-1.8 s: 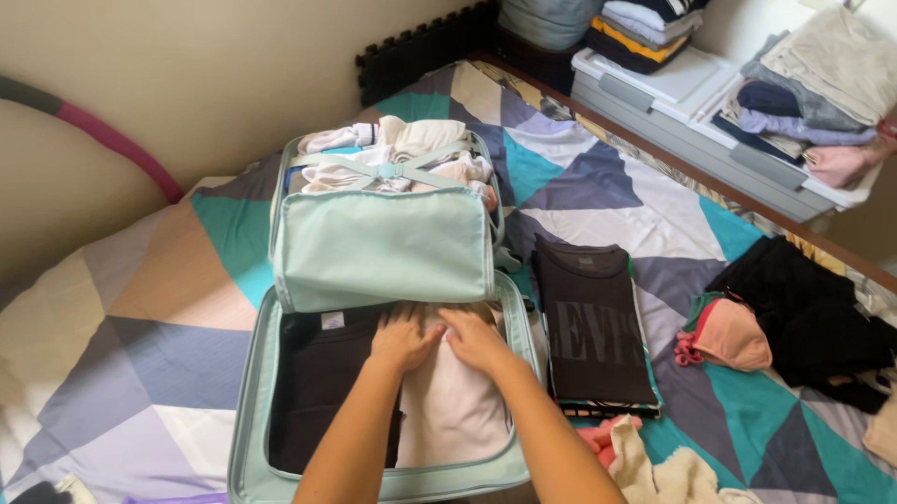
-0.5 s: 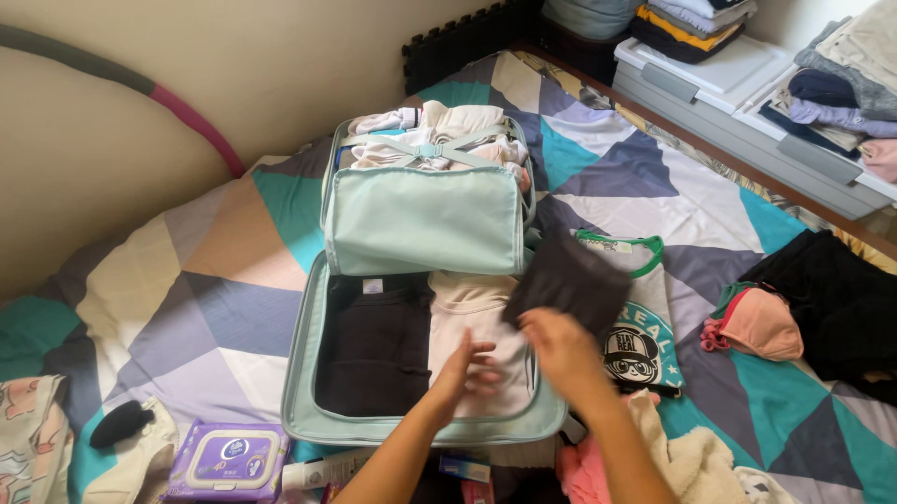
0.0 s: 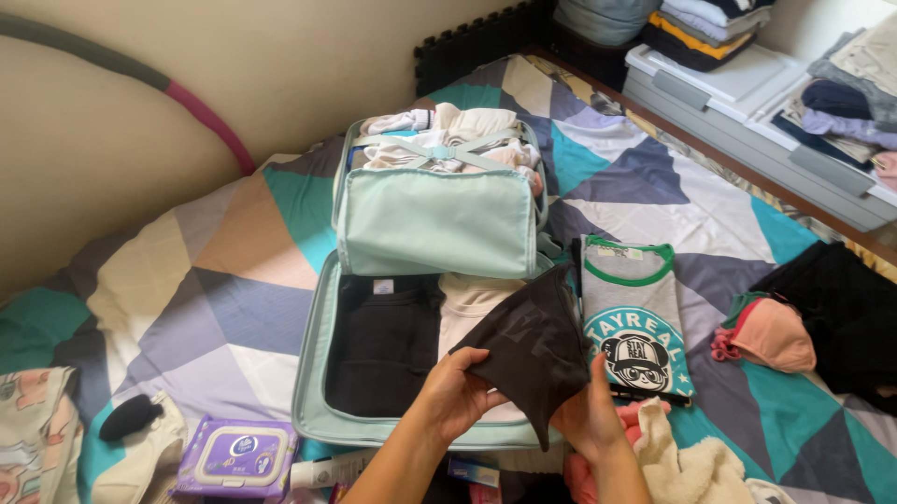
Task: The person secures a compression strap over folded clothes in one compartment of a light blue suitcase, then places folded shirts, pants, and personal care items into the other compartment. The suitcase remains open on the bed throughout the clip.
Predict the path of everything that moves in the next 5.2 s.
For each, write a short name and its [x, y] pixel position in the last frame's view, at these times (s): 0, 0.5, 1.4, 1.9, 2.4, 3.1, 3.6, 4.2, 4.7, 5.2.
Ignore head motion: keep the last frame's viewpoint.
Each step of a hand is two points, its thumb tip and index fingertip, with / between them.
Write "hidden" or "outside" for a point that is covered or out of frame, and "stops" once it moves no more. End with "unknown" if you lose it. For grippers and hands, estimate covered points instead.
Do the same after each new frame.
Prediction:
dark gray Levi's T-shirt: [533, 350] [380, 382] [379, 313] [383, 322] [371, 323] [371, 322] [378, 309] [372, 314] [388, 307] [370, 327]
left hand: [481, 352]/[508, 344] [338, 450]/[370, 440] [429, 422]/[404, 340] [409, 297]/[398, 263] [417, 328]/[401, 283] [420, 326]/[402, 272] [416, 305]/[393, 264] [418, 330]/[396, 286] [397, 431]/[422, 351] [418, 402]/[415, 349]
right hand: [601, 355]/[540, 369] [428, 316]/[412, 314] [426, 282]/[420, 268] [452, 256]/[450, 262] [406, 256]/[406, 254] [418, 248]/[422, 271] [415, 248]/[403, 256] [417, 287]/[413, 263] [462, 313]/[460, 297] [612, 395]/[607, 343]

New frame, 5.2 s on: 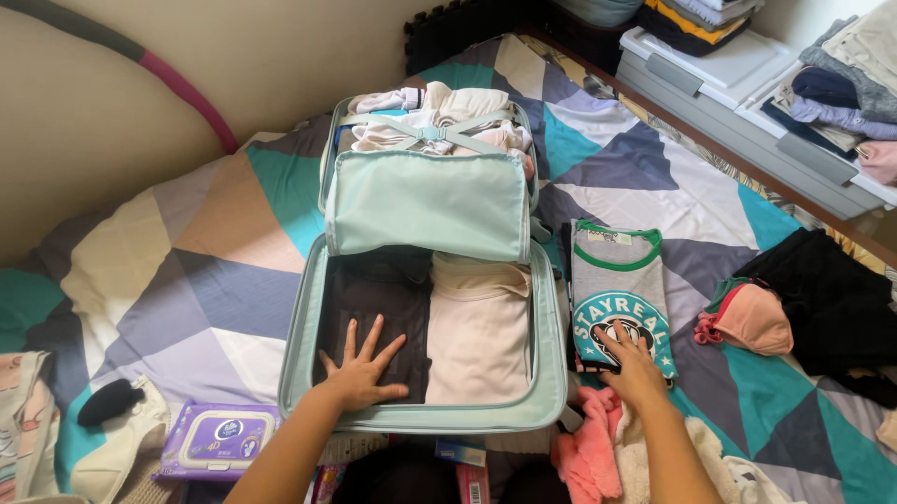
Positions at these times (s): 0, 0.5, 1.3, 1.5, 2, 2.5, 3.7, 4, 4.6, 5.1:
gray and teal Stayreal T-shirt: [619, 301] [619, 300] [485, 362] [418, 362] [417, 356] [410, 370] [421, 348] [374, 301] stops
folded black pants: hidden hidden [611, 312] [611, 312] [611, 312] [611, 312] [612, 290] [566, 321] [424, 372] [418, 374]
left hand: [405, 393]/[402, 339] [409, 400]/[403, 339] [434, 359]/[446, 320] [363, 313]/[335, 280] [349, 352]/[331, 315] [349, 408]/[343, 394] [342, 394]/[346, 379] [510, 382]/[501, 329] [361, 351]/[358, 333] [375, 359]/[378, 310]
right hand: [598, 380]/[593, 330] [606, 344]/[601, 327] [532, 331]/[547, 313] [515, 332]/[547, 304] [471, 346]/[485, 314] [498, 421]/[499, 410] [605, 331]/[609, 322] [543, 297]/[546, 287] [465, 368]/[465, 328] [466, 352]/[467, 326]

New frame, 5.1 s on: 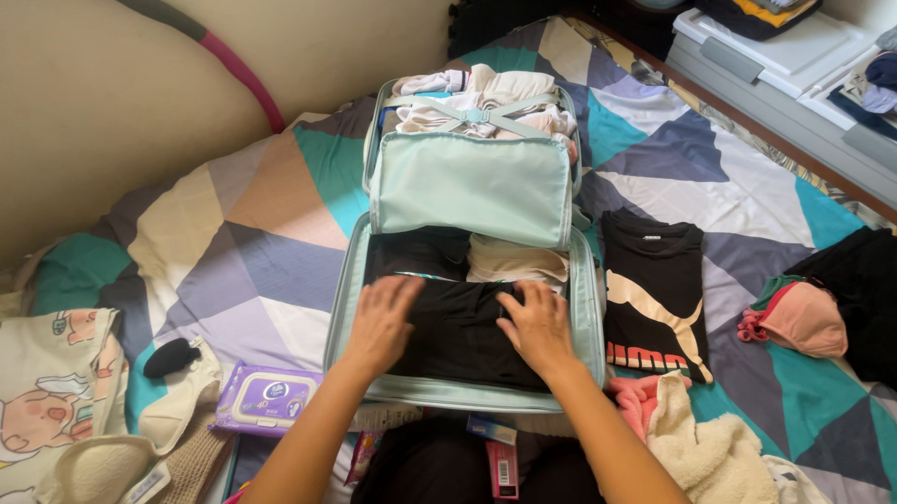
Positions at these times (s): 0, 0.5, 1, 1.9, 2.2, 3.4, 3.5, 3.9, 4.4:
light blue suitcase: [471, 228] [471, 228] [467, 230] [466, 213] stops
folded black pants: [460, 333] [462, 329] [447, 312] stops
black Puma T-shirt: [655, 297] [655, 297] [655, 297] [655, 297] [655, 297] [477, 284] [468, 289] [475, 267] [463, 241]
left hand: [410, 330]/[415, 284] [432, 382]/[419, 308] [343, 300]/[336, 297] [353, 268]/[349, 260] [362, 260]/[344, 240] [418, 251]/[426, 249] [402, 265]/[413, 258] [420, 245]/[425, 211] [398, 240]/[402, 203]
right hand: [499, 329]/[501, 305] [517, 383]/[516, 357] [581, 309]/[598, 294] [573, 268]/[584, 254] [598, 322]/[598, 313] [529, 286]/[571, 254] [525, 285]/[566, 253] [541, 264]/[550, 248] [478, 247]/[475, 223]

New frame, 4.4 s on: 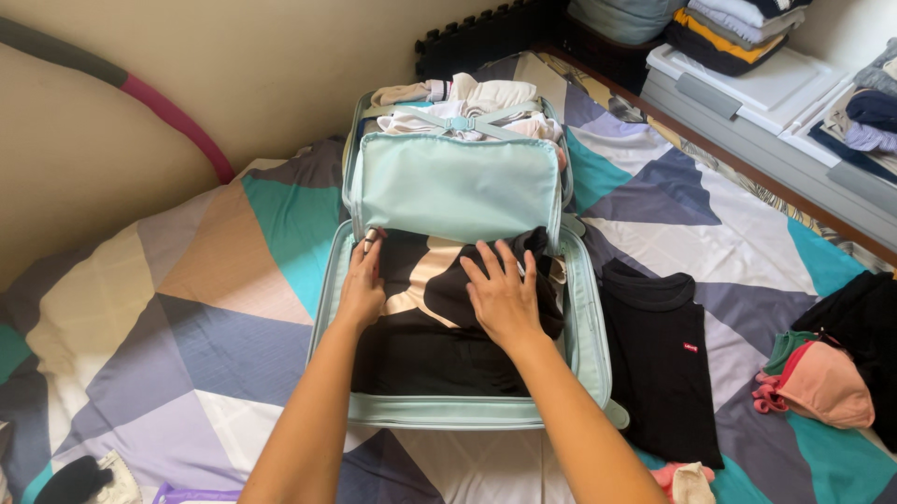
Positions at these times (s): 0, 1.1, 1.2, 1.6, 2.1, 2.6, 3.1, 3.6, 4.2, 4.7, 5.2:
black Puma T-shirt: [455, 283] [451, 291] [451, 289] [452, 288] [467, 289] [446, 257] stops
black shirt with small red logo: [660, 361] [660, 361] [660, 361] [660, 361] [660, 361] [660, 361] [660, 361] [656, 332] [527, 356] [547, 338] [465, 301]
left hand: [376, 283]/[381, 238] [443, 282]/[407, 240] [440, 282]/[412, 256] [448, 206]/[441, 195] [459, 297]/[472, 266] [439, 340]/[416, 280] [447, 350]/[420, 297] [509, 409]/[492, 350] [487, 375]/[462, 345] [516, 303]/[497, 282] [379, 287]/[374, 255]
right hand: [474, 290]/[470, 261] [465, 292]/[484, 262] [464, 295]/[471, 267] [463, 297]/[470, 258] [474, 288]/[509, 248] [571, 298]/[561, 282] [658, 393]/[657, 389] [658, 371]/[663, 365] [549, 348]/[564, 325] [624, 346]/[613, 345] [513, 293]/[521, 277]

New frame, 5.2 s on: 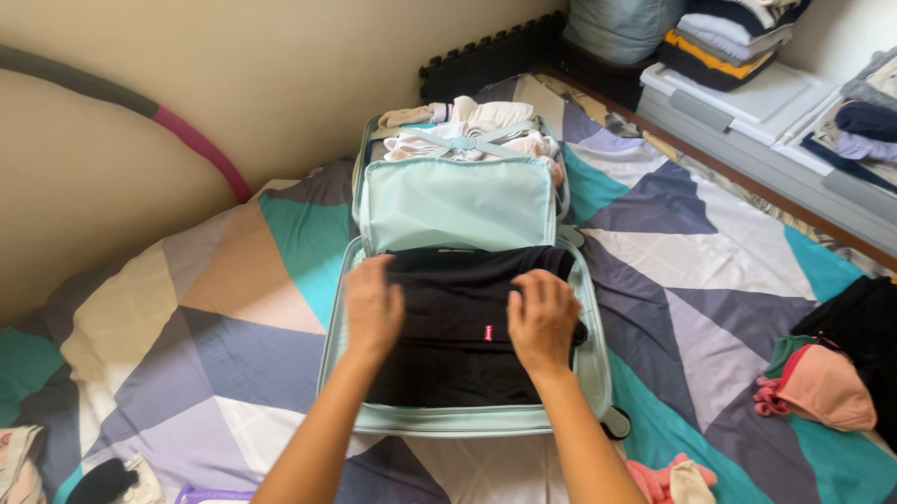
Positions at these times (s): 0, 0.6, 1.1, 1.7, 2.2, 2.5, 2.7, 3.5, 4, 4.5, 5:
small blue box: outside outside outside outside outside outside [421, 390] [362, 348] [366, 357] [354, 363] [354, 363]
small pink box: hidden hidden hidden hidden outside outside outside outside outside outside [451, 441]
left hand: [393, 290]/[387, 260] [457, 313]/[420, 263] [458, 303]/[410, 257] [444, 350]/[425, 304] outside/[482, 448] outside [421, 405]/[400, 370] [387, 372]/[367, 341] [361, 373]/[363, 365] outside [461, 418]/[452, 398]
right hand: [516, 292]/[523, 277] [480, 304]/[502, 268] [484, 296]/[511, 266] [495, 340]/[493, 306] [508, 390]/[513, 348] [507, 396]/[512, 357] [508, 400]/[512, 360] stops

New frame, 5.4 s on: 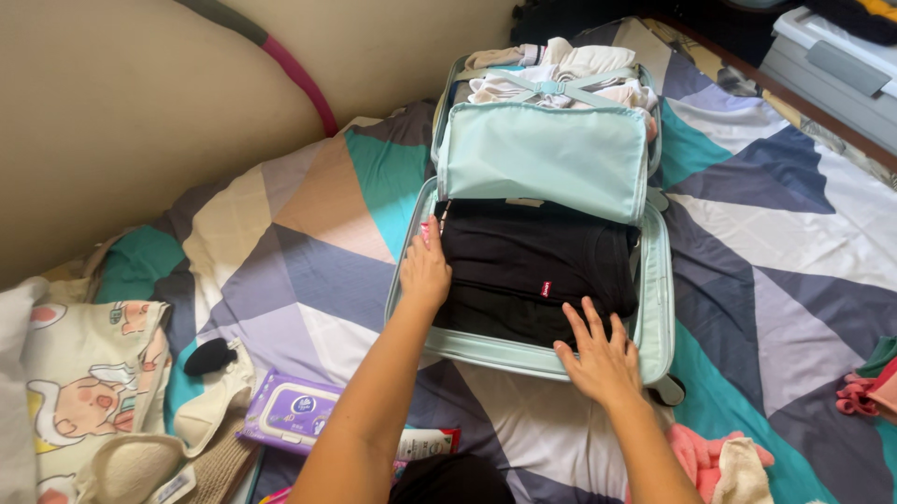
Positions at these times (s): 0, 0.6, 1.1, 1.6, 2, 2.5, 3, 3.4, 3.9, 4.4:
white and red toothpaste tube: [425, 444] [425, 444] [425, 444] [425, 444] [348, 435] [368, 285] [477, 304] [468, 308] [612, 274] [616, 258]
purple wet wipes pack: [294, 413] [294, 413] [294, 413] [293, 421] [298, 417] [302, 405] [312, 389] [347, 331] [470, 275] [474, 275]
left hand: [440, 259]/[435, 216] [461, 280]/[435, 240] [459, 293]/[439, 251] [295, 420]/[307, 360] [295, 452]/[306, 371] [302, 445]/[309, 367] [305, 436]/[303, 367] [363, 375]/[329, 306] [493, 291]/[468, 265] [495, 293]/[466, 262]
right hand: [558, 344]/[568, 305] [459, 295]/[471, 259] [466, 286]/[480, 250] [430, 310]/[432, 285] [349, 458]/[350, 420] [402, 269]/[405, 254] [497, 311]/[493, 285] [480, 321]/[481, 284] [594, 299]/[634, 276] [606, 318]/[605, 271]

